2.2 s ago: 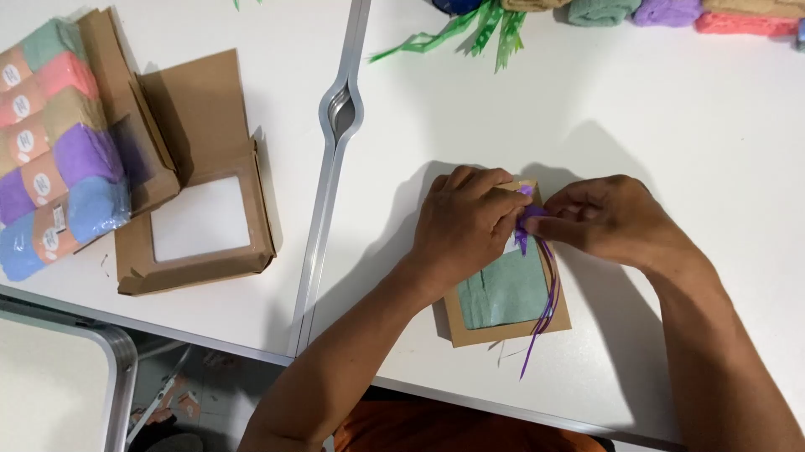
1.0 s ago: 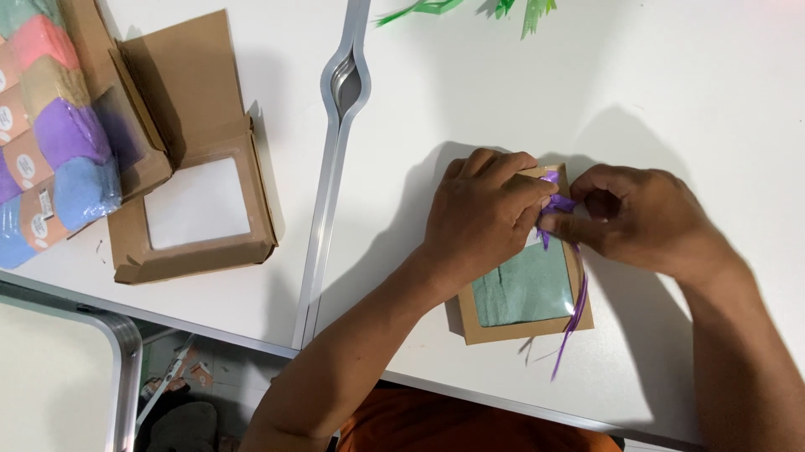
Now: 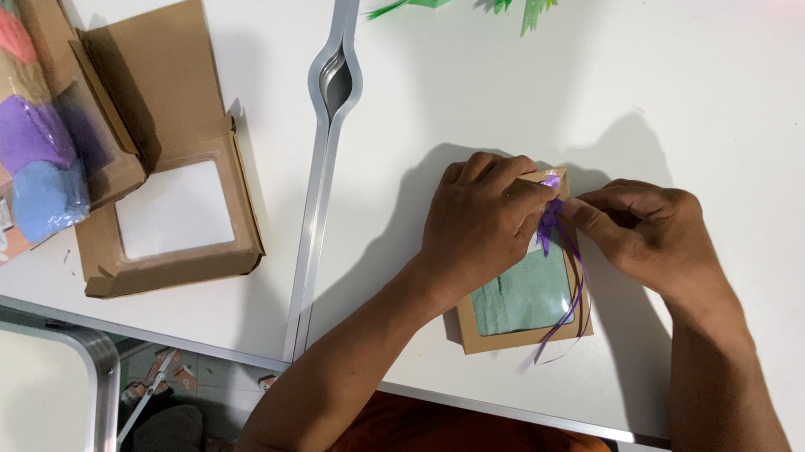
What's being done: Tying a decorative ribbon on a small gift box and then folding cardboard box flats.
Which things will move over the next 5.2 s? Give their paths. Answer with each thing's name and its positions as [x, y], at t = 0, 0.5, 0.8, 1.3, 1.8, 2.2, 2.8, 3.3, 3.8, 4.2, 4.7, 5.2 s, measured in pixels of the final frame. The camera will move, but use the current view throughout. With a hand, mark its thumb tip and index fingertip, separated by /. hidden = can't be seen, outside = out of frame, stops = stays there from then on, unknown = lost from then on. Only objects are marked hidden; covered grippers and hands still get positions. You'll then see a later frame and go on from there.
left hand: [536, 196]/[550, 194] [533, 198]/[554, 192] [528, 205]/[552, 192] [528, 202]/[552, 191] [529, 202]/[554, 191] [528, 203]/[555, 192] [533, 201]/[550, 195] [557, 212]/[552, 196] [563, 227]/[548, 196] stops
right hand: [571, 209]/[568, 217] [558, 212]/[560, 218] [561, 209]/[567, 215] [569, 202]/[566, 210] [582, 208]/[570, 212] [581, 208]/[571, 216] [577, 212]/[586, 234] [583, 287]/[591, 287] [545, 363]/[551, 374] [575, 365]/[603, 367] [569, 366]/[570, 381] [576, 420]/[624, 410]

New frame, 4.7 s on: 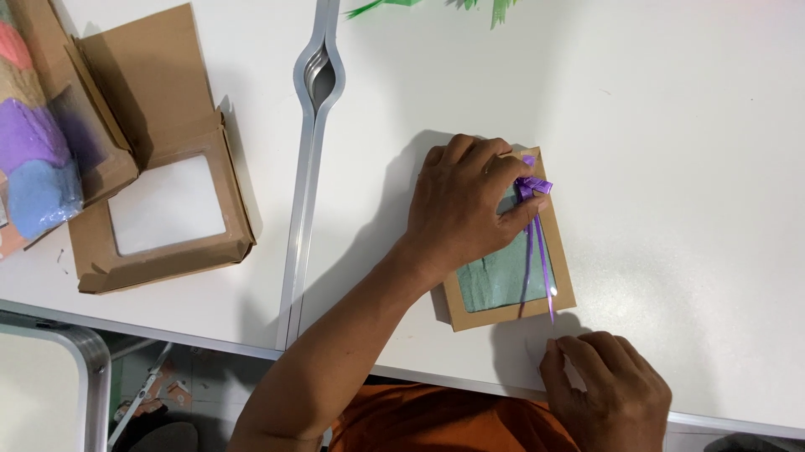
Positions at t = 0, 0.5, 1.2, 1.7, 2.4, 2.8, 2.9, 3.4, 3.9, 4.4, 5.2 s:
right hand: [556, 336]/[558, 351] [566, 388]/[610, 375] [518, 340]/[544, 337] [551, 337]/[541, 340] [581, 365]/[586, 373] [554, 336]/[551, 335] [565, 337]/[564, 340] [573, 349]/[574, 350] [575, 345]/[572, 350] [599, 349]/[606, 361] [564, 323]/[568, 333]

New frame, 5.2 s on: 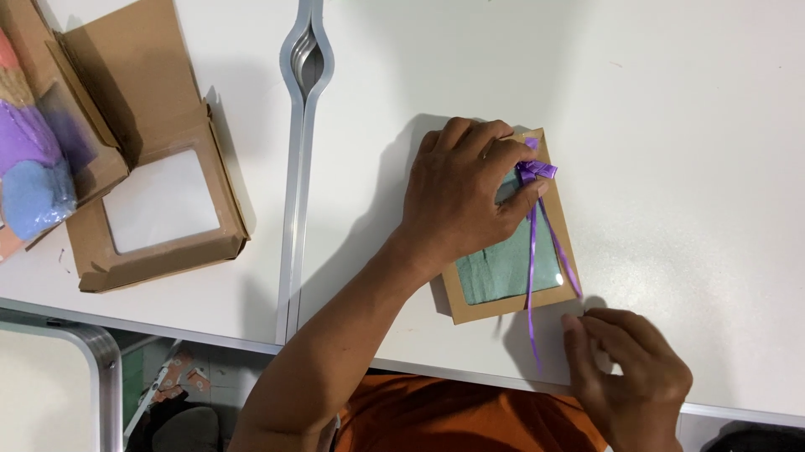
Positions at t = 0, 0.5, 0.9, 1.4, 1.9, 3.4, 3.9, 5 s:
right hand: [571, 315]/[576, 325] [640, 318]/[624, 350] [543, 326]/[539, 326] [573, 324]/[575, 332] [594, 314]/[599, 329] [536, 317]/[542, 309] [568, 306]/[561, 313] [489, 324]/[546, 224]

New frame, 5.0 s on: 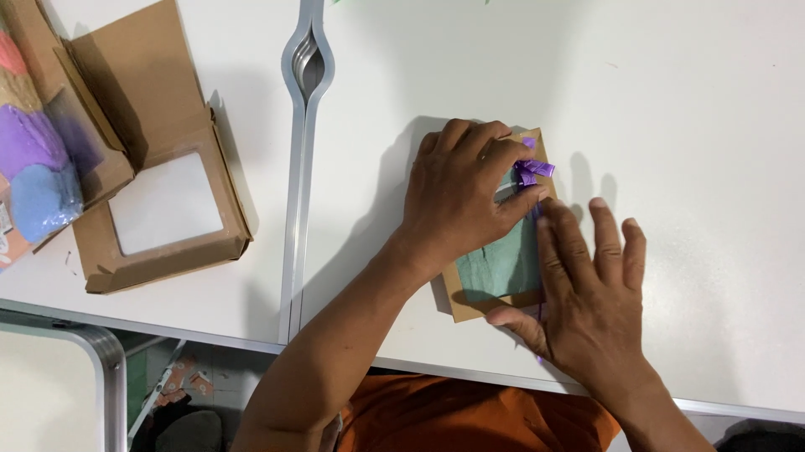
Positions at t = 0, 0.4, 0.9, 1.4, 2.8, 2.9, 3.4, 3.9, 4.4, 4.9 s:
right hand: [486, 320]/[541, 221] [491, 345]/[533, 271] [533, 347]/[565, 329] [563, 316]/[552, 315] [574, 354]/[575, 368] [575, 356]/[575, 367] [527, 311]/[575, 231] [510, 316]/[548, 250] [566, 358]/[568, 327] [600, 202]/[565, 170]

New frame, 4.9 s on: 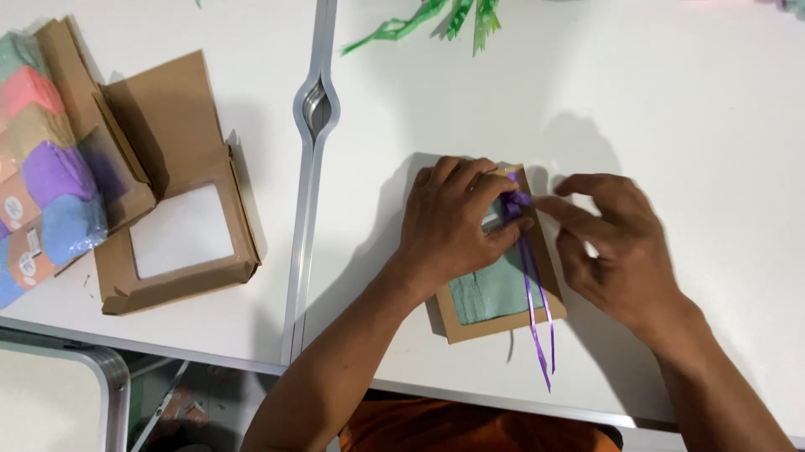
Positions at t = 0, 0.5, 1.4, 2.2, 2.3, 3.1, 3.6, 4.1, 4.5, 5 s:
left hand: [526, 220]/[514, 186] [504, 201]/[509, 184] [502, 200]/[510, 184] [491, 198]/[509, 185] [491, 197]/[506, 185] [492, 198]/[510, 167] [495, 187]/[489, 158] [493, 182]/[492, 169] [489, 184]/[490, 164] [483, 183]/[490, 168]
right hand: [575, 228]/[541, 199] [531, 212]/[515, 191] [532, 205]/[533, 194] [510, 223]/[519, 198] [508, 232]/[519, 195] [510, 198]/[522, 198] [509, 194]/[523, 204] [509, 198]/[531, 191] stops

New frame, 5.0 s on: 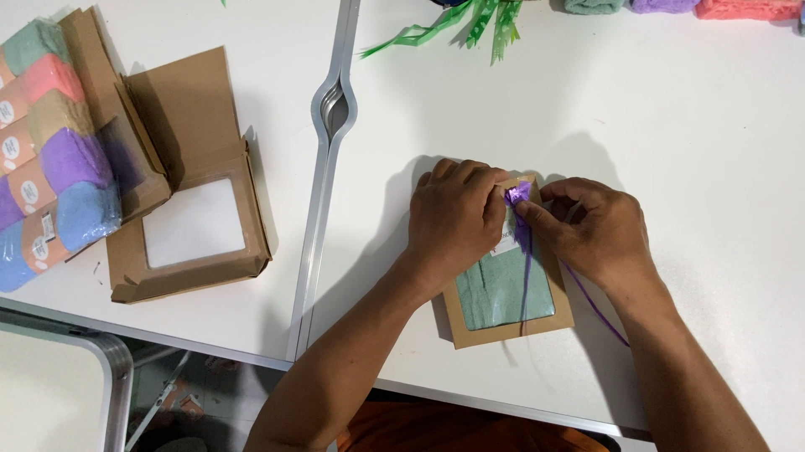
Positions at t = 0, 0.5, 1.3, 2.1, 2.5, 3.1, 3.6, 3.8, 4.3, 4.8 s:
brown window gift box with green towel: [503, 262] [501, 264] [495, 260] [501, 242] [516, 189] outside outside stops
purple ribbon bow: [519, 202] [523, 211] [524, 204] [530, 175] [572, 120] outside outside stops
left hand: [497, 190]/[504, 176] [509, 193]/[505, 176] [469, 177]/[457, 191] [459, 156]/[462, 168] [386, 108]/[443, 116] [487, 182]/[473, 196] [496, 183]/[495, 182] [483, 200]/[496, 196] [249, 212]/[236, 212] [236, 201]/[242, 205]
right hand: [525, 204]/[543, 198] [531, 185]/[541, 194] [521, 340]/[548, 261] [574, 295]/[572, 253] [597, 274]/[598, 235] outside outside [460, 85]/[473, 71] [348, 212]/[338, 198] [297, 225]/[286, 211]

